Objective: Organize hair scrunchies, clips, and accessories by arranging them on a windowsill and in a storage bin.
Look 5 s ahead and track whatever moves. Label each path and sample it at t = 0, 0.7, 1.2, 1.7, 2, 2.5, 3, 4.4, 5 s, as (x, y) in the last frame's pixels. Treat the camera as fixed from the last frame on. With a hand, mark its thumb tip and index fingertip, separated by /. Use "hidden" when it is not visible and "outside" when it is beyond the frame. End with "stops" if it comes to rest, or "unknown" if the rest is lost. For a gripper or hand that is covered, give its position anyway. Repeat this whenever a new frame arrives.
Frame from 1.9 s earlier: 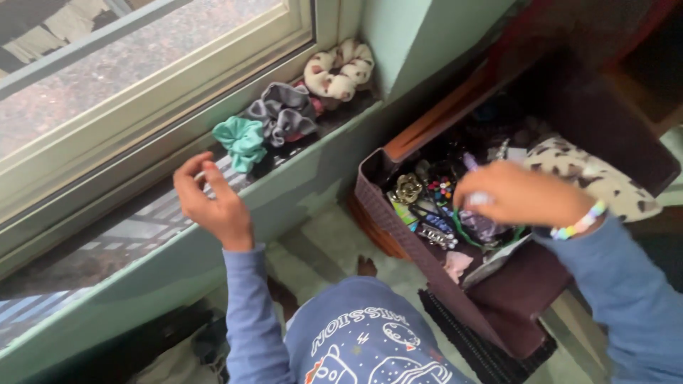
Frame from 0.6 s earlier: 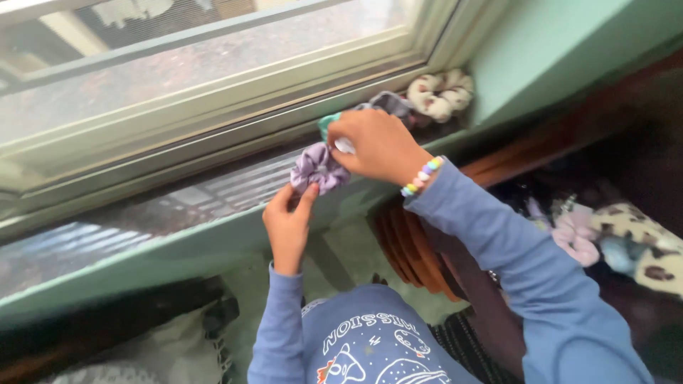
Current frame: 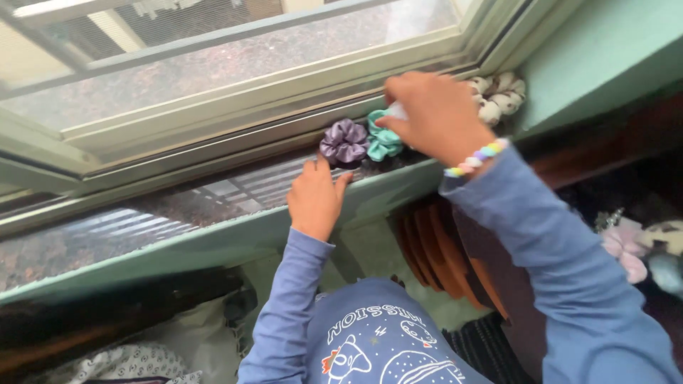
small dark blue scrunchie: hidden hidden (534, 262) (537, 258) (539, 256) (543, 242) (546, 229) (295, 261) (220, 193)
crumpled white tissue: (396, 111) (595, 283) (612, 250) (607, 245) (604, 242) (601, 238) (573, 222) (329, 284) (286, 227)
green wavy headband: (585, 269) (585, 269) (624, 240) (575, 219) stops
left hand: (351, 176)/(320, 155) (334, 208)/(281, 187) (275, 326)/(249, 329) (243, 333)/(228, 326) (193, 372)/(177, 369) outside outside (286, 259)/(272, 246) (194, 186)/(190, 182)
right hand: (380, 127)/(396, 106) (577, 292)/(563, 280) (592, 249)/(596, 239) (551, 278)/(543, 270) (556, 256)/(544, 245) (541, 232)/(525, 217) (551, 228)/(552, 217) (324, 253)/(328, 247) (285, 189)/(288, 196)

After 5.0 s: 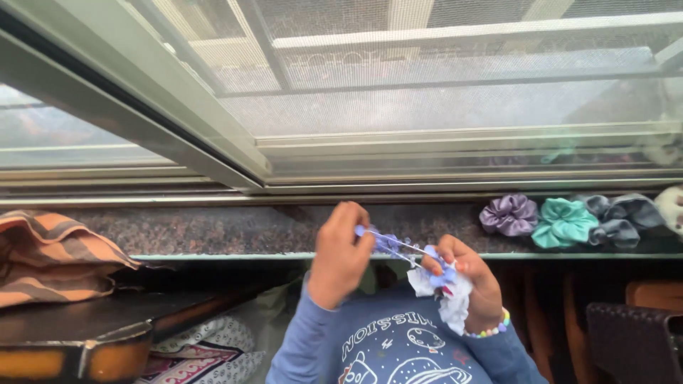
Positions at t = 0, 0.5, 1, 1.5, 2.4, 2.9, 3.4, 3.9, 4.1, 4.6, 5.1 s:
small dark blue scrunchie: (400, 250) (424, 231) (443, 214) (477, 226) (477, 226) (477, 226) hidden hidden hidden hidden hidden
crumpled white tissue: (450, 299) (448, 250) (486, 276) (586, 328) outside outside outside outside outside outside hidden
left hand: (367, 230)/(363, 223) (415, 231)/(410, 220) (445, 234)/(425, 200) (449, 247)/(415, 210) (420, 247)/(407, 246) outside outside outside outside outside outside
right hand: (459, 258)/(454, 263) (431, 241)/(440, 235) (471, 269)/(482, 272) unknown

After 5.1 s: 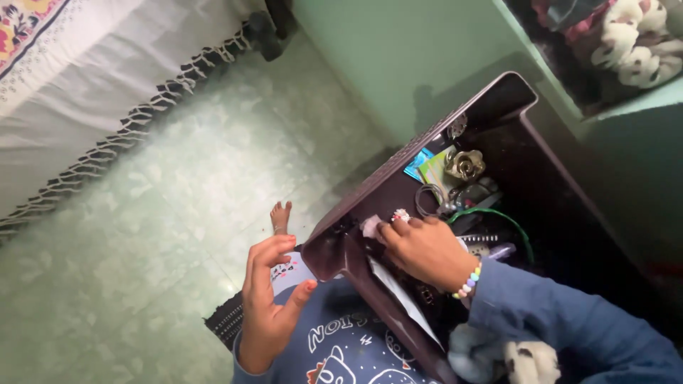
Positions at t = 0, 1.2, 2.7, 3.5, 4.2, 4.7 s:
crumpled white tissue: hidden (478, 204) hidden (548, 253) (597, 238) (630, 228)
fluffy pink scrunchie: (478, 284) (478, 284) (507, 170) (456, 181) (454, 175) (436, 147)
fluffy light blue scrunchie: (473, 352) (473, 352) (461, 352) (479, 230) (465, 229) (479, 192)
cream spotted bow headband: (530, 362) (530, 362) (530, 362) (530, 362) (605, 376) (585, 266)
pink bow hair clip: (374, 228) (414, 216) hidden (380, 218) stops
left hand: (313, 276)/(289, 240) (415, 230)/(402, 187) (475, 225)/(466, 187) (455, 226)/(462, 206) (427, 197)/(443, 206) (423, 199)/(439, 186)
right hand: (389, 256)/(389, 229) (451, 220)/(431, 203) (487, 347)/(488, 332) (503, 267)/(524, 232) (587, 346)/(553, 351) (584, 251)/(575, 212)

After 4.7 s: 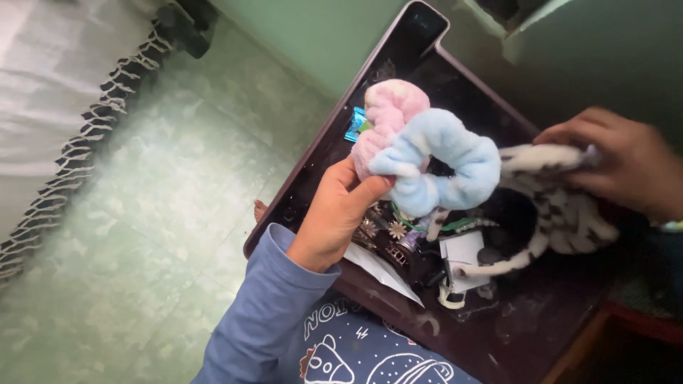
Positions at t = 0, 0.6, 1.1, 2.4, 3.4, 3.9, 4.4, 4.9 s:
crumpled white tissue: (590, 157) (508, 211) (241, 126) (482, 81) outside (505, 122) (564, 87) (600, 75)
fluffy pink scrunchie: (388, 119) (357, 148) (140, 65) outside outside (557, 66) (621, 3) (575, 17)
fluffy light blue scrunchie: (440, 162) (379, 234) (173, 128) (540, 26) (544, 42) stops
cream spotted bow headband: (555, 203) hidden hidden hidden (500, 234) stops
left hand: (387, 179)/(400, 161) (328, 226)/(347, 187) (151, 158)/(159, 101) outside outside outside outside outside
right hand: (552, 188)/(538, 152) (453, 246)/(471, 145) (209, 150)/(212, 96) (519, 44)/(524, 53) outside (567, 105)/(572, 114) (635, 65)/(653, 60) (605, 56)/(612, 58)

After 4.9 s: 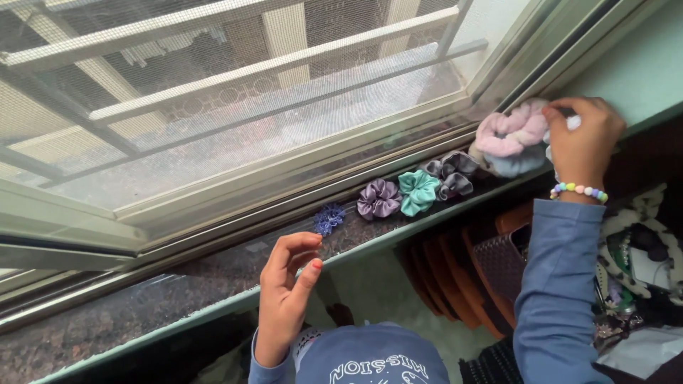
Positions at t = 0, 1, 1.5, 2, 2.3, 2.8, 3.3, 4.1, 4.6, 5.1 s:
crumpled white tissue: (566, 128) (488, 230) (333, 367) outside outside outside outside outside outside outside
blue and yellow sachet: hidden hidden hidden hidden hidden (674, 357) (674, 357) (674, 357) (670, 341) (642, 322)
left hand: (319, 261)/(317, 242) (374, 292)/(368, 261) (362, 367)/(340, 335) outside outside outside outside outside outside outside
right hand: (550, 117)/(555, 114) (494, 241)/(532, 219) outside outside (634, 304)/(613, 283) (628, 272)/(588, 266) (600, 307)/(597, 295) (556, 284)/(537, 269) (569, 285)/(555, 279) (631, 309)/(619, 305)

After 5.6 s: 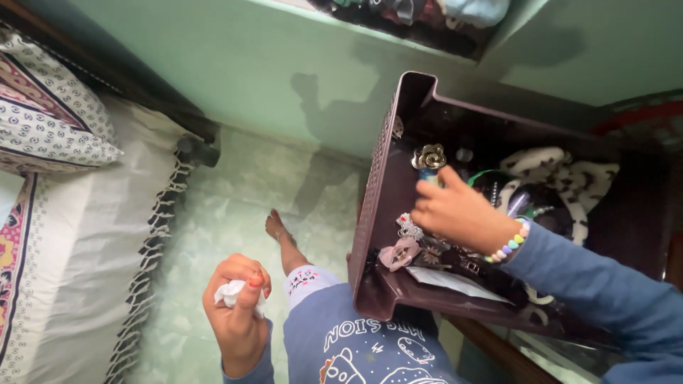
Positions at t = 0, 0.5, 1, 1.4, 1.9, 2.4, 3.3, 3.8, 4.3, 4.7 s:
crumpled white tissue: (233, 293) (225, 298) (248, 283) (279, 278) (406, 243) (380, 208) (354, 243) (467, 272) (460, 311) (452, 319)
blue and yellow sachet: (428, 176) (408, 194) stops
small clear packet with flower clip: (430, 256) (430, 256) (429, 252) (437, 245) (436, 238) (429, 210) (359, 202) (239, 11) outside outside
left hand: (258, 279)/(257, 281) (246, 281)/(246, 284) (267, 269)/(267, 271) (304, 271)/(301, 272) (431, 258)/(434, 225) (410, 227)/(407, 211) (350, 224)/(379, 209) (242, 37)/(244, 31) outside outside
right hand: (435, 219)/(430, 215) (441, 251)/(438, 236) (432, 257)/(434, 236) (444, 259)/(445, 235) (455, 249)/(438, 230) (446, 225)/(439, 217) (349, 272)/(357, 249) (414, 290)/(423, 279) (426, 335)/(436, 339) (418, 341)/(428, 344)

